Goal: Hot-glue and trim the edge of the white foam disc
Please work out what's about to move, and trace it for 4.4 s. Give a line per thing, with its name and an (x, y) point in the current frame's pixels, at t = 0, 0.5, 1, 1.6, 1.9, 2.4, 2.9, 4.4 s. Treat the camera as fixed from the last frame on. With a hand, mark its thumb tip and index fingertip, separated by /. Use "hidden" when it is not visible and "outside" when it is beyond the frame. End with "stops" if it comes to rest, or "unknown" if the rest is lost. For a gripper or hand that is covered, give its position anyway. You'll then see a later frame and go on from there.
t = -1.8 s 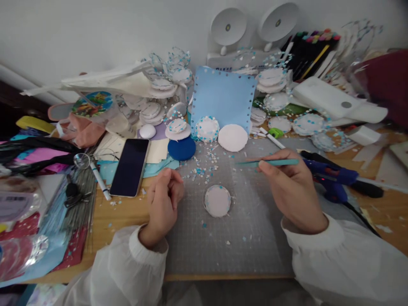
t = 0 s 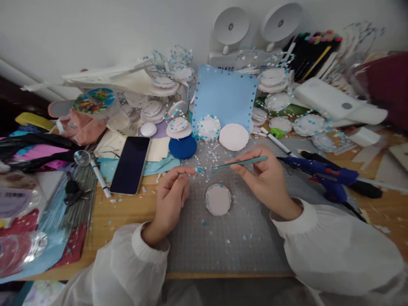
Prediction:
teal tweezers: (241, 163) (234, 169) (236, 164) (233, 166) (246, 170) (239, 174) (241, 171) (237, 174)
left hand: (188, 175)/(194, 173) (207, 180)/(207, 177) (190, 171)/(195, 169) (186, 171)/(190, 166) (199, 181)/(204, 177) (204, 183)/(206, 184) (202, 184)/(205, 186) (205, 186)/(207, 188)
right hand: (232, 165)/(242, 161) (229, 171)/(241, 166) (227, 166)/(237, 163) (226, 169)/(235, 166) (241, 170)/(254, 166) (233, 177)/(245, 172) (237, 173)/(251, 167) (235, 175)/(243, 171)

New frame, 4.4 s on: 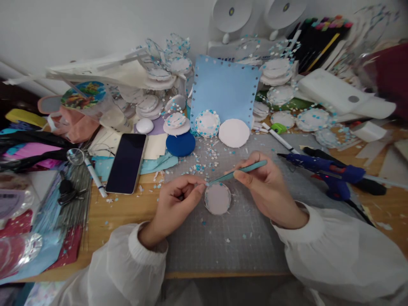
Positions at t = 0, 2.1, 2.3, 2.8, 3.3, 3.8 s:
teal tweezers: (237, 173) (194, 221) (196, 222) (199, 228) stops
blue hot glue gun: (328, 168) (336, 158) (329, 149) (275, 180) (272, 181) (271, 181)
left hand: (204, 185)/(206, 187) (206, 199)/(199, 218) (208, 204)/(200, 221) (212, 212)/(190, 224) stops
right hand: (235, 174)/(244, 169) (307, 171)/(326, 178) (288, 166)/(312, 174) (256, 187)/(265, 195) (254, 187)/(267, 200) (254, 187)/(269, 204)

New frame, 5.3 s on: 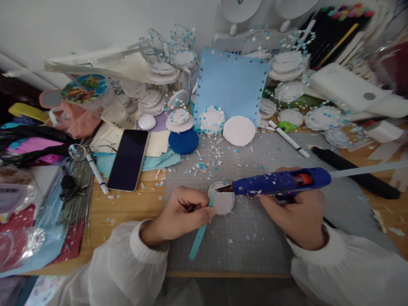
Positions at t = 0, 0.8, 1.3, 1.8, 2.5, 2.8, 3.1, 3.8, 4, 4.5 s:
teal tweezers: (202, 229) (202, 224) (202, 221) (207, 221) (214, 225) (280, 190) (269, 174) (258, 184) (255, 187) (251, 189)
blue hot glue gun: (280, 183) (334, 169) (337, 175) stops
left hand: (216, 210)/(193, 222) (213, 205)/(206, 222) (212, 203)/(206, 219) (213, 201)/(212, 217) (212, 193)/(194, 217) (224, 216)/(216, 185) (223, 217)/(220, 174) (222, 219)/(213, 171) (226, 224)/(219, 177) (228, 226)/(219, 177)
right hand: (260, 186)/(267, 190) (314, 172)/(325, 171) (327, 185)/(338, 188) (324, 223)/(338, 217) (215, 229)/(211, 226) (251, 186)/(256, 183) (258, 177)/(261, 174) (251, 186)/(252, 185) (251, 187)/(251, 186) (245, 190)/(248, 189)

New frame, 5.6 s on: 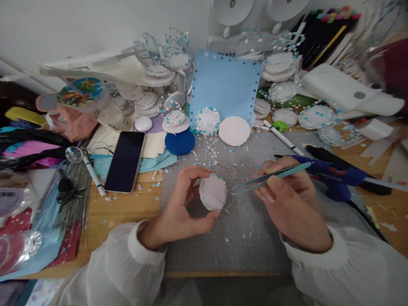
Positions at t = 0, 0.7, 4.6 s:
teal tweezers: (271, 177) (333, 172) (263, 246)
right hand: (270, 178)/(270, 174) (295, 168)/(318, 163) (246, 227)/(249, 238)

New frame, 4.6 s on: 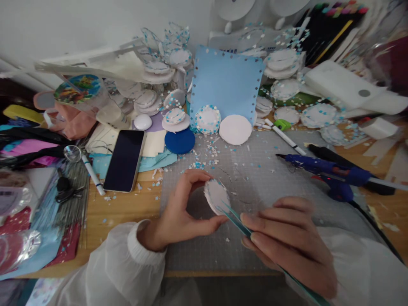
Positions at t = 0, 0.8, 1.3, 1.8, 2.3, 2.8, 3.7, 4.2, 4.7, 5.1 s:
teal tweezers: (265, 248) (268, 252) (258, 249) (265, 250) (267, 251) (268, 252) (266, 250) (274, 244) (293, 194) (306, 160)
left hand: (224, 221)/(212, 181) (224, 221)/(214, 181) (224, 224)/(213, 182) (224, 223)/(215, 184) (221, 221)/(213, 182) (221, 221)/(213, 182) (222, 221)/(213, 182) (220, 223)/(213, 183) (221, 213)/(213, 179) (224, 222)/(222, 182)

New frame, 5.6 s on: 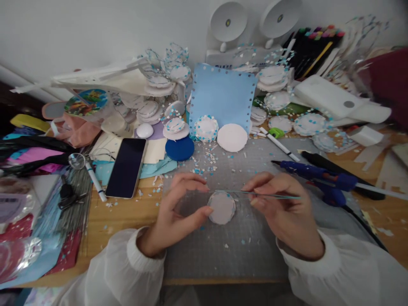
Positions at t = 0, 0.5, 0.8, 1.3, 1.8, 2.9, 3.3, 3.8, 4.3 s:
teal tweezers: (266, 195) (248, 204) (249, 206) (241, 221) (275, 186) (257, 172) (242, 173) (247, 170) (252, 189)
left hand: (211, 210)/(209, 192) (208, 199)/(210, 197) (207, 196)/(210, 195) (205, 195)/(207, 195) (186, 181)/(189, 182) (188, 183)/(188, 172) (188, 182)/(178, 168) (191, 185)/(187, 179) (208, 196)/(211, 192)
right hand: (250, 199)/(260, 197) (239, 210)/(244, 205) (240, 209)/(245, 208) (233, 220)/(235, 222) (262, 181)/(267, 185) (245, 171)/(248, 170) (233, 174)/(234, 174) (239, 170)/(243, 171) (245, 191)/(254, 189)

